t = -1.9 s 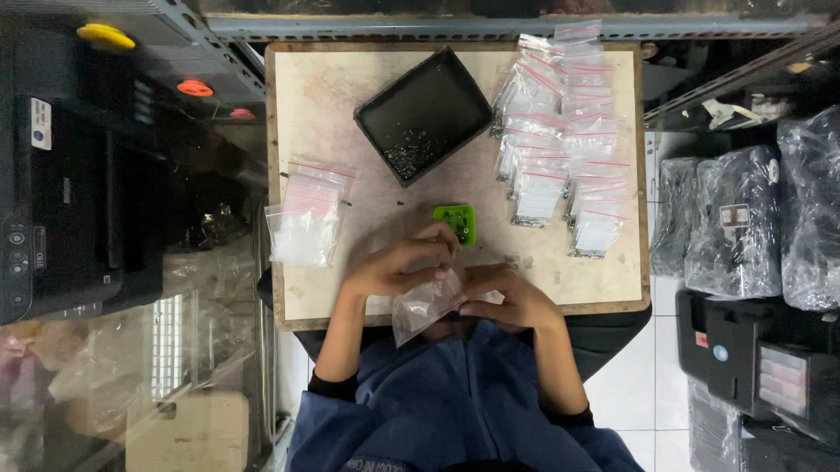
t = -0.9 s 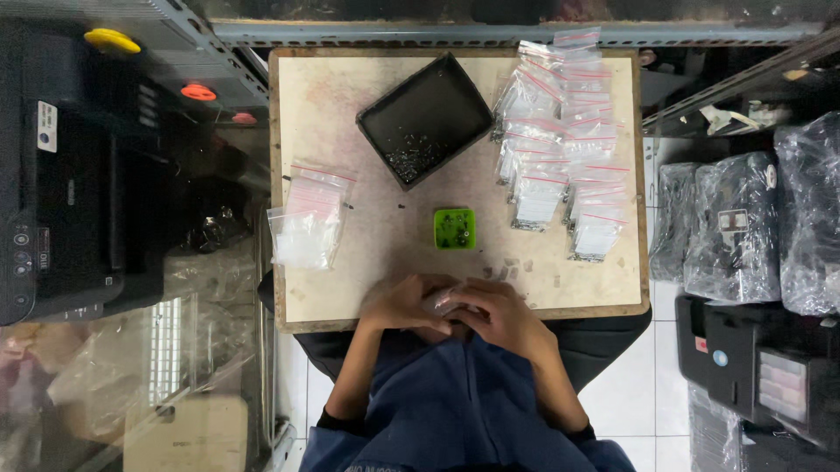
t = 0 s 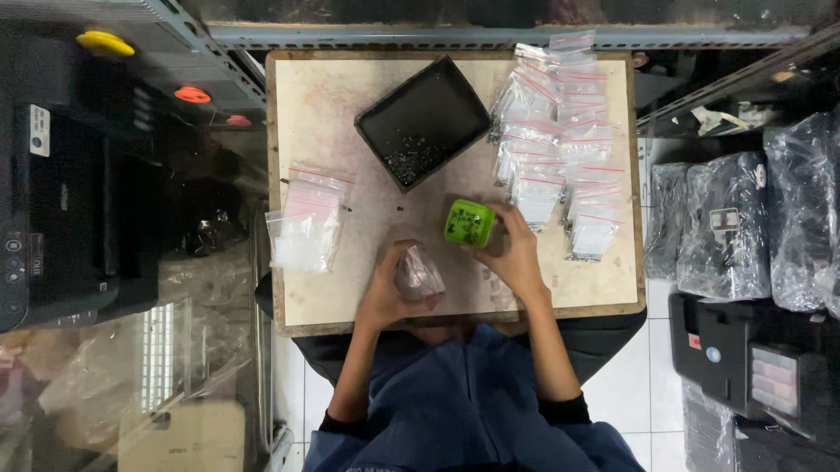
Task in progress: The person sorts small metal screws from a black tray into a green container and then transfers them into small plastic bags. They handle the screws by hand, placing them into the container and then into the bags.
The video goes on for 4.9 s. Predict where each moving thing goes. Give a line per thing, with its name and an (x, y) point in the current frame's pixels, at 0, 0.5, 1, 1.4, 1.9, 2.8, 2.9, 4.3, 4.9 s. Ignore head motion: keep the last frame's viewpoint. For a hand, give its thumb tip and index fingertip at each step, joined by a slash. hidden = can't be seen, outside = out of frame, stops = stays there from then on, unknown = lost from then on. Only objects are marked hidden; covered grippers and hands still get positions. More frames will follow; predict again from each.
small green container: (469, 224) (499, 230) (507, 224) (519, 213) (453, 197) stops
small clear zip bag: (419, 273) (454, 255) (484, 249) (478, 245) (444, 241) (452, 242) (452, 242) (459, 251) (451, 243)
left hand: (440, 300)/(419, 247) (476, 273)/(457, 222) (510, 268)/(486, 228) (501, 263)/(484, 213) (474, 254)/(432, 211) (425, 230)/(429, 229) (429, 231)/(431, 229) (453, 240)/(459, 238) (445, 241)/(447, 241)
right hand: (471, 250)/(485, 203) (502, 250)/(533, 213) (523, 252)/(510, 249) (520, 237)/(549, 217) (477, 218)/(488, 194) (476, 230)/(475, 228) (473, 230)/(477, 226) (466, 242)/(473, 245) (446, 243)/(455, 239)

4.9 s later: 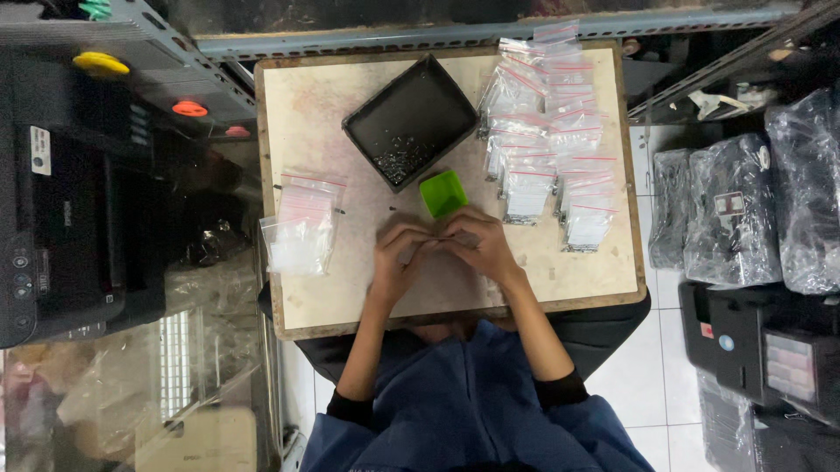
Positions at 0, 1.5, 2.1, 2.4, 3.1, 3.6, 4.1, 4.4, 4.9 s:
small green container: (442, 194) (442, 194) (442, 194) (442, 194) (444, 206) (420, 237) (421, 251) stops
black tray: (409, 122) (409, 122) (409, 122) (409, 122) (425, 141) (425, 143) (426, 155) (425, 146) (420, 140)
small clear zip bag: (438, 240) (538, 231) (527, 208) stops
left hand: (433, 238)/(435, 238) (409, 235)/(413, 224) (419, 232)/(401, 215) (417, 210)/(394, 188) (389, 187)/(366, 166) (370, 133)/(361, 118) (375, 167)/(357, 143) (373, 168)/(355, 139) (366, 159)/(348, 134)
right hand: (435, 241)/(444, 236) (549, 241)/(560, 246) (581, 215)/(579, 217) (511, 240)/(516, 224) (466, 208)/(475, 195) (435, 234)/(437, 212) (438, 216)/(445, 209) (402, 211)/(396, 171) (385, 204)/(379, 177)

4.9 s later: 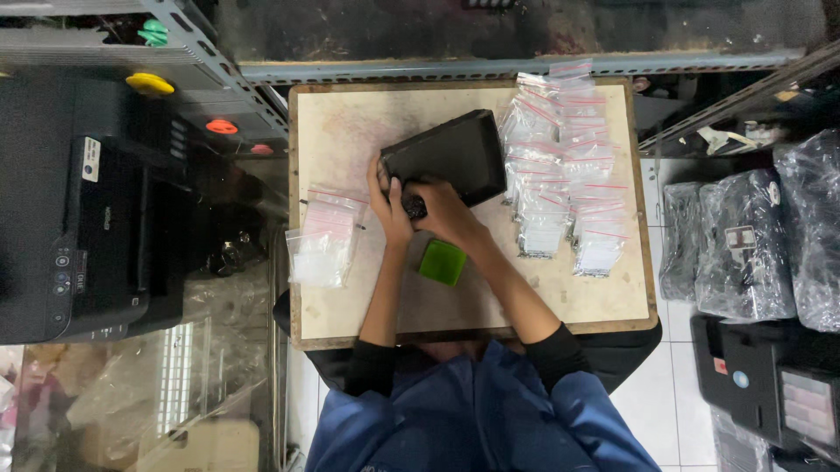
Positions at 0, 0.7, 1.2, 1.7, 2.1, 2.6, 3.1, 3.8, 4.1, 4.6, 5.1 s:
handful of small metal screws: (415, 207) (424, 190) (413, 192) (400, 215) (398, 226) hidden hidden (431, 251) (433, 254) (427, 250) (425, 250)
left hand: (391, 177)/(376, 153) (384, 179)/(362, 158) (392, 174)/(407, 164) (395, 185)/(407, 178) (389, 198)/(394, 201) (388, 247)/(404, 275) (379, 197)/(390, 225) (420, 223)/(451, 193) (432, 219)/(460, 208) (419, 222)/(438, 217) (414, 226)/(430, 219)
right hand: (405, 220)/(401, 195) (416, 186)/(414, 172) (398, 205)/(391, 201) (412, 212)/(401, 207) (464, 193)/(461, 219) (495, 201)/(503, 228) (431, 297)/(430, 309) (456, 265)/(451, 232) (440, 257)/(426, 238) (438, 238)/(433, 232) (446, 234)/(446, 224)

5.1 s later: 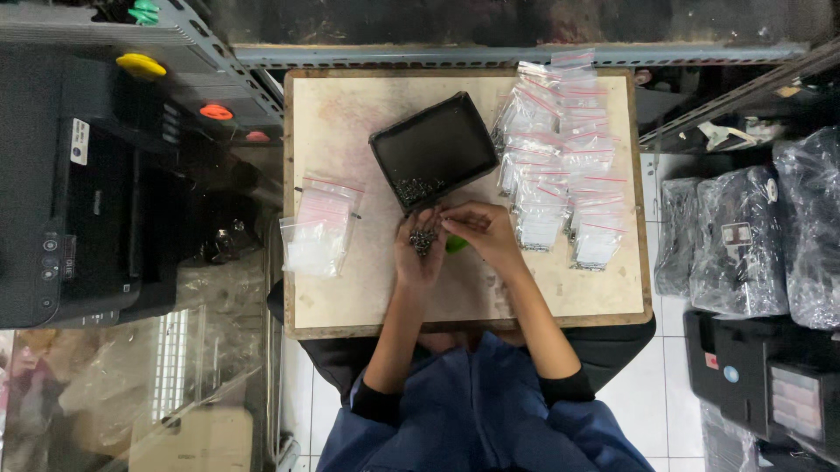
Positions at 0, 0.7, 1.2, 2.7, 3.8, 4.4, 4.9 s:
handful of small metal screws: (421, 240) (408, 247) (398, 252) (402, 227) stops
left hand: (411, 215)/(427, 209) (397, 224)/(408, 223) (389, 226)/(397, 229) (393, 200)/(402, 205) stops
right hand: (443, 224)/(443, 214) (463, 226)/(463, 217) (467, 231)/(464, 223) (474, 235)/(457, 232) (466, 231)/(458, 231) stops

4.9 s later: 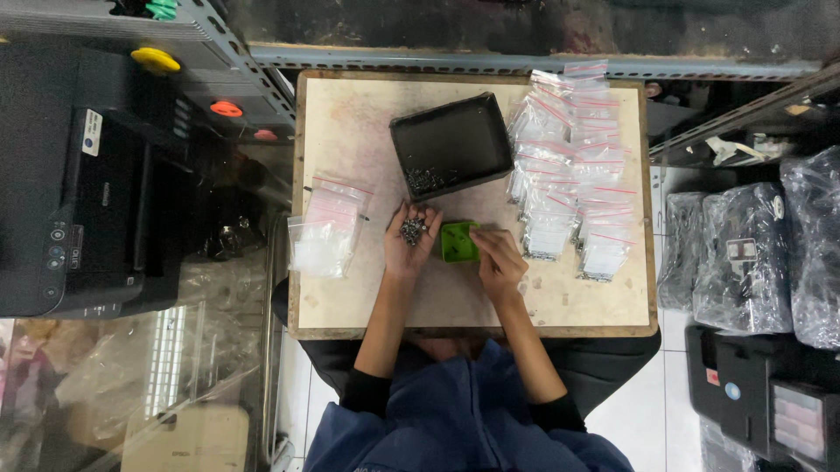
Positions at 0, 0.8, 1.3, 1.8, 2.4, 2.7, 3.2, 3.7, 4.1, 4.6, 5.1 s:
left hand: (402, 205)/(413, 211) (403, 204)/(413, 211) (403, 202)/(426, 191) (399, 207)/(420, 196) stops
right hand: (476, 236)/(468, 237) (475, 241)/(480, 234) (455, 236)/(454, 227) (405, 235)/(393, 217) (440, 221)/(441, 211) (475, 224)/(476, 212) (474, 230)/(477, 217) (474, 235)/(474, 221) (477, 233)/(477, 220) (473, 232)/(476, 221) (469, 232)/(474, 223)

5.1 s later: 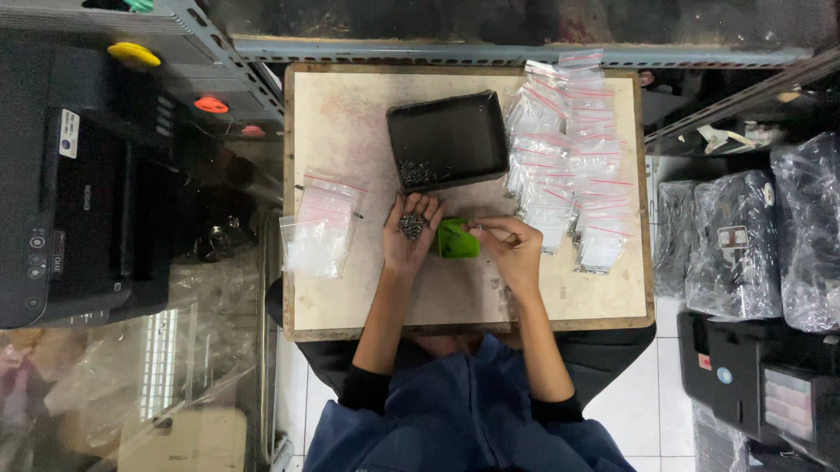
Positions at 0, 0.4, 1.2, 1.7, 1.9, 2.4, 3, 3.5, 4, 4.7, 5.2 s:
right hand: (465, 228)/(470, 220) (467, 234)/(475, 223) (468, 229)/(472, 221) (467, 224)/(472, 216) (472, 221)/(478, 213) (459, 244)/(462, 228) (470, 236)/(467, 230) (469, 234)/(468, 229) (466, 233)/(466, 229) (469, 242)/(462, 236) (466, 238)/(469, 218)

